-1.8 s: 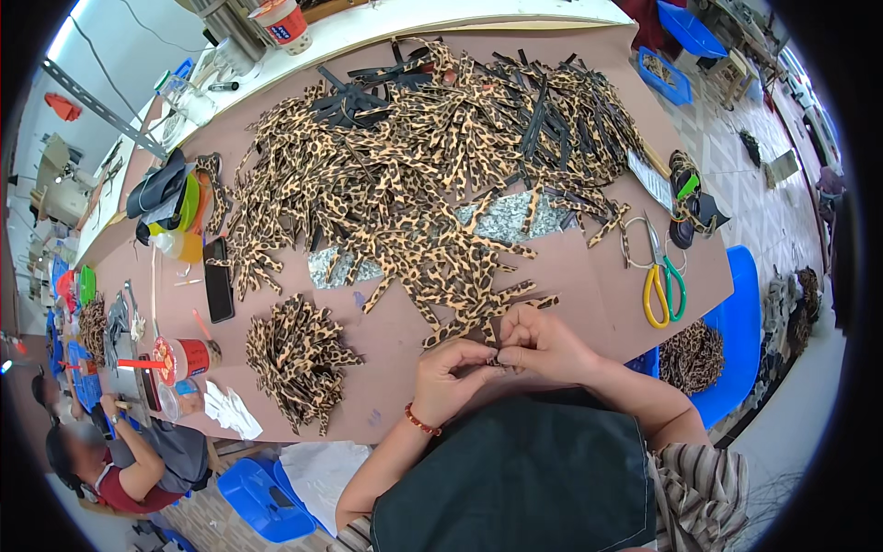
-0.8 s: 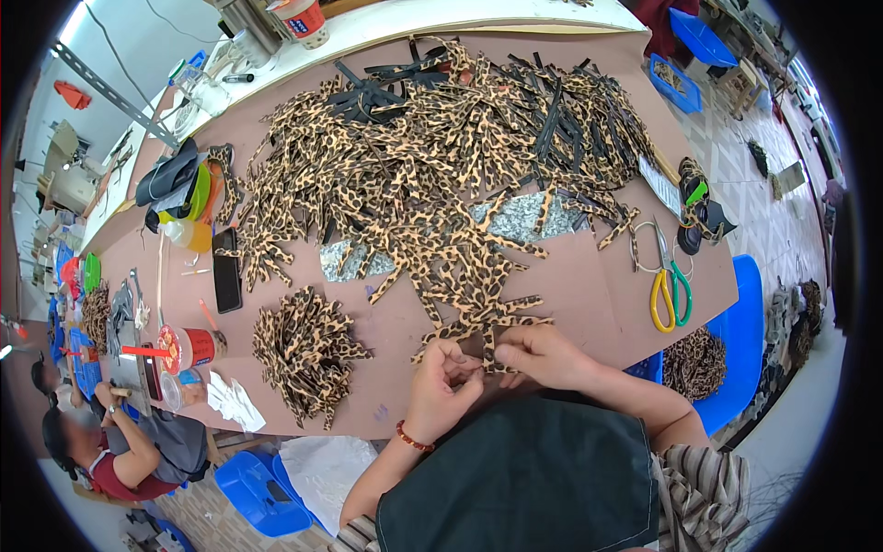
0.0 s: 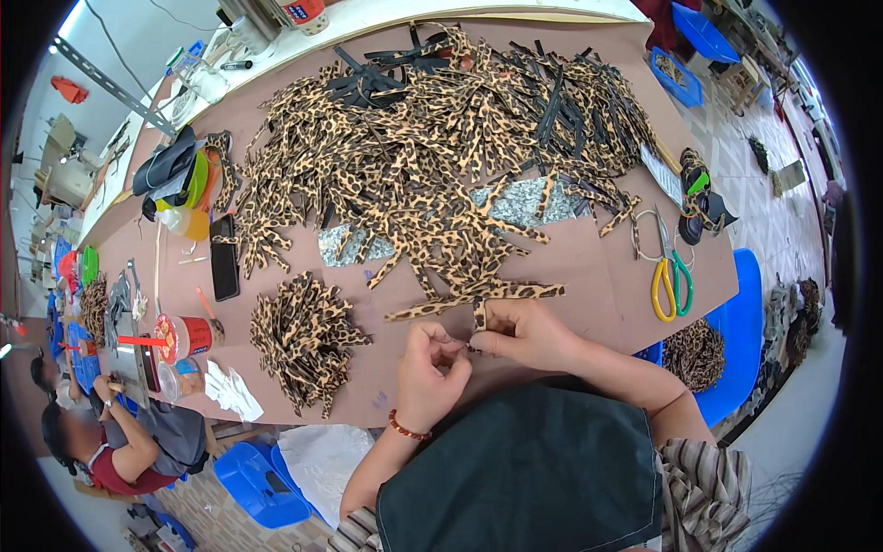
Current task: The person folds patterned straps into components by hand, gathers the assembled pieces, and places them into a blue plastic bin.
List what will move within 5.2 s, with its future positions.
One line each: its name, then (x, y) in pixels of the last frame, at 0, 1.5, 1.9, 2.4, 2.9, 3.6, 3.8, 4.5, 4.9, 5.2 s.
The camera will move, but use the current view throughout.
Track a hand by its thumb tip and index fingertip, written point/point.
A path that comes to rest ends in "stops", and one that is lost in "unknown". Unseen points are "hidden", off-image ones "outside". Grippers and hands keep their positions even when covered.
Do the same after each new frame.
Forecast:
leopard-print strap component: hidden (438, 244) (456, 223) (468, 199) (488, 167) (473, 225) (480, 227) (479, 186) hidden hidden
left hand: (466, 353)/(447, 341) (373, 433)/(358, 411) (483, 276)/(478, 254) (484, 232)/(472, 221) (487, 233)/(485, 218) (498, 254)/(501, 241) (504, 251)/(510, 240) (498, 238)/(487, 228) (503, 235)/(497, 214) (507, 239)/(499, 219)
right hand: (478, 338)/(492, 338) (428, 329)/(431, 316) (555, 273)/(558, 267) (511, 222)/(519, 211) (533, 196)/(532, 206) (498, 278)/(490, 256) (496, 298)/(490, 282) (498, 290)/(494, 291) (516, 256)/(510, 250) (519, 258)/(508, 249)

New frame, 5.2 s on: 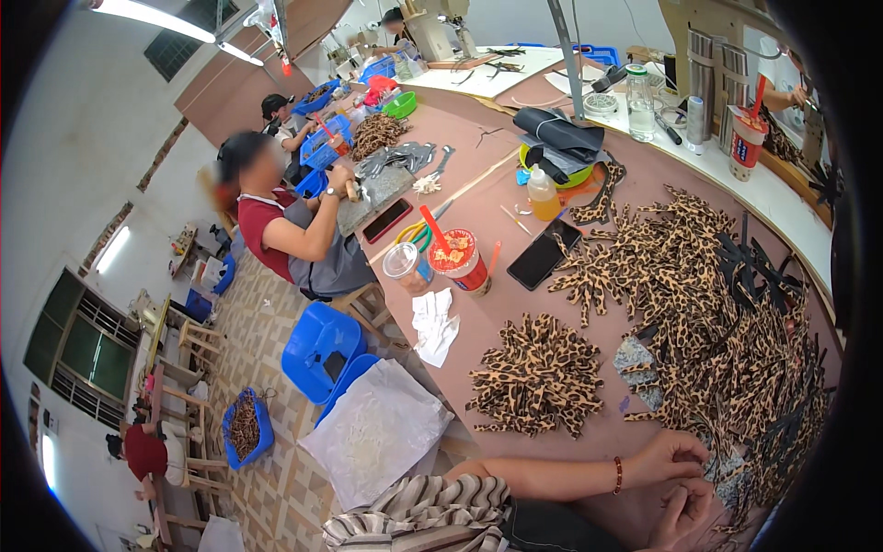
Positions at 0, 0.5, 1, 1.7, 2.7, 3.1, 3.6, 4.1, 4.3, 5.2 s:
leopard-print strap component: hidden hidden (705, 427) (689, 434) (698, 425) (686, 434) (681, 472) (678, 432) (682, 430) (642, 455)
left hand: (692, 472)/(704, 455) (692, 470)/(703, 455) (685, 493)/(691, 479) (672, 515)/(682, 503) (682, 496)/(692, 483) (673, 485)/(682, 474) (623, 517)/(640, 504) (653, 447)/(666, 434) (652, 468)/(662, 460) (605, 507)/(614, 494)
right hand: (682, 490)/(685, 478) (678, 491)/(692, 474) (719, 481)/(702, 467) (698, 482)/(708, 458) (727, 457)/(706, 443) (691, 482)/(692, 472) (759, 472)/(762, 465) (749, 481)/(753, 481) (717, 497)/(723, 495) (626, 484)/(629, 481)

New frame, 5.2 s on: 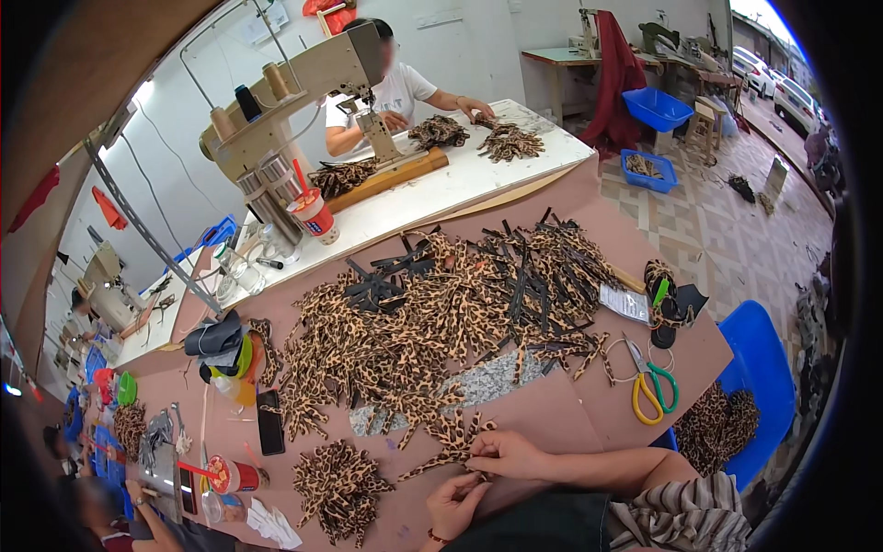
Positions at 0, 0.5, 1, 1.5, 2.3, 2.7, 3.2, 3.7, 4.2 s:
leopard-print strap component: (453, 444) (456, 447) (459, 449) (475, 438) (475, 438) (477, 436) (477, 436) (475, 444) (467, 447)
left hand: (485, 484)/(476, 475) (479, 483)/(470, 477) (466, 485)/(462, 479) (497, 479)/(494, 470) (498, 476)/(494, 466) (500, 478)/(496, 469) (505, 477)/(501, 467) (483, 492)/(484, 482) (477, 494)/(466, 490)
right hand: (470, 463)/(472, 460) (475, 464)/(478, 462) (482, 472)/(485, 474) (510, 471)/(511, 472) (512, 459)/(515, 462) (510, 462)/(518, 460) (514, 463)/(513, 456) (490, 487)/(500, 487) (480, 482)/(492, 477)

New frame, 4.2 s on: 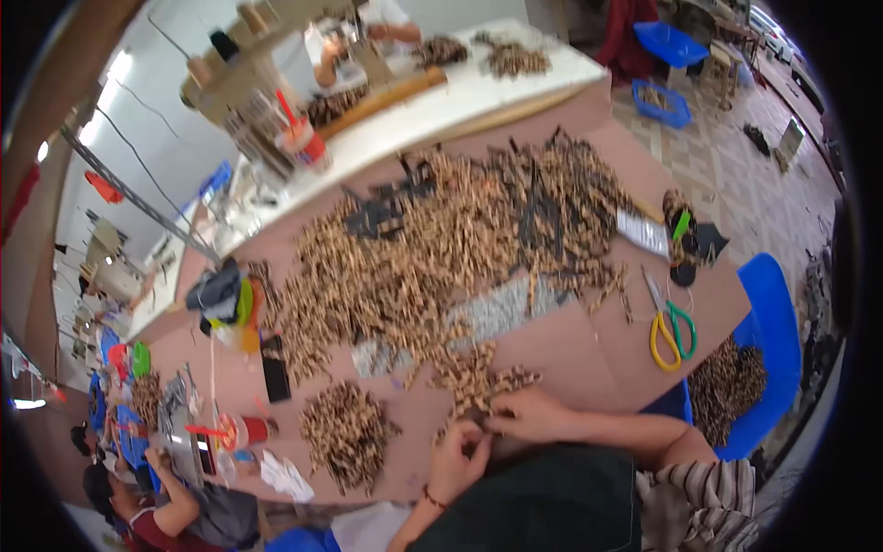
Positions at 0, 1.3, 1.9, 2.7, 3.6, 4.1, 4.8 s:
bundle of assembled leopard-print pieces: (346, 433) (334, 439) (349, 431) (348, 430) (342, 385) (747, 392) (743, 388)
left hand: (485, 436)/(473, 431) (289, 452)/(294, 444) (336, 437)/(331, 413) (340, 448)/(342, 426) (300, 419)/(325, 384) (725, 376)/(728, 371) (726, 397)/(726, 373)
right hand: (488, 424)/(501, 417) (352, 440)/(349, 403) (373, 482)/(342, 451) (373, 479)/(346, 456) (581, 468)/(582, 453) (742, 442)/(738, 395) (721, 406)/(726, 397)

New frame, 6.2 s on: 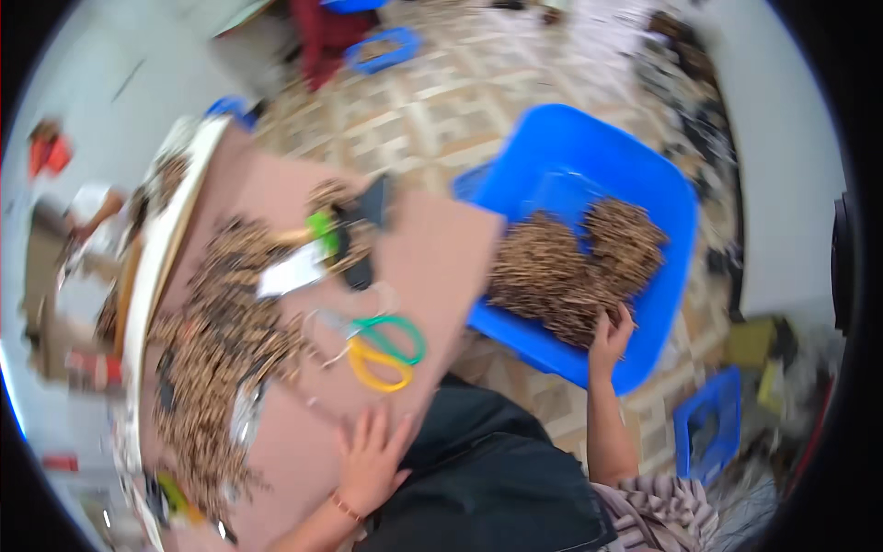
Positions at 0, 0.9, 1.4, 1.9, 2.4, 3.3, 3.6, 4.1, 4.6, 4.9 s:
bundle of assembled leopard-print pieces: (586, 306) (564, 330) stops
leopard-print strap component: (248, 452) (248, 452) (251, 453) (251, 456) (263, 463) (277, 453) (274, 453) (262, 453) stops
short leopard-print strap: hidden hidden hidden hidden hidden (267, 429) (294, 426) (275, 467) (302, 477) (304, 477)
left hand: (408, 477)/(409, 420) (272, 496)/(264, 488) (251, 476)/(236, 466) (289, 499)/(263, 486) (232, 485)/(231, 476) (317, 500)/(302, 481) (317, 495)/(305, 481) (297, 489)/(293, 485) (309, 486)/(298, 478) (309, 487)/(295, 481)
right hand: (608, 315)/(620, 306) (278, 357)/(273, 352) (263, 398)/(260, 398) (281, 362)/(281, 358) (287, 357)/(288, 353) (272, 417)/(265, 416) (291, 427)/(286, 415) (281, 466)/(276, 463) (289, 467)/(291, 464) (281, 470)/(286, 468)

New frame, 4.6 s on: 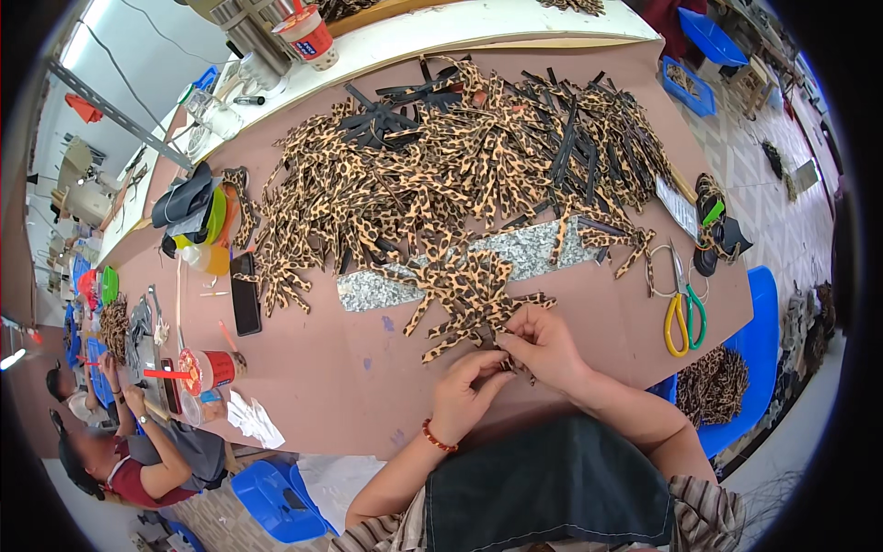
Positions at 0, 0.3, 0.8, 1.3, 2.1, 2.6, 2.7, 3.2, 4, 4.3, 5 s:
leopard-print strap component: (473, 302) (469, 300) (467, 299) (477, 306) (471, 291) (471, 295) (473, 294) (295, 367) (283, 422) stops
short leopard-print strap: (513, 359) (516, 361) (508, 367) (535, 370) (522, 356) (512, 355) (505, 356) hidden hidden hidden hidden
left hand: (507, 372)/(503, 356) (492, 371)/(488, 355) (481, 368)/(482, 361) (500, 372)/(501, 358) (496, 358)/(499, 344) (498, 362)/(493, 354) (487, 364)/(480, 355) (353, 435)/(324, 421) (264, 395)/(238, 400) (266, 405)/(237, 410) (270, 408)/(255, 412)
right hand: (501, 337)/(509, 336) (496, 336)/(501, 337) (502, 361)/(501, 364) (513, 363)/(518, 366) (519, 352)/(524, 341) (506, 347)/(521, 348) (509, 344)/(525, 348) (331, 418)/(343, 398) unknown

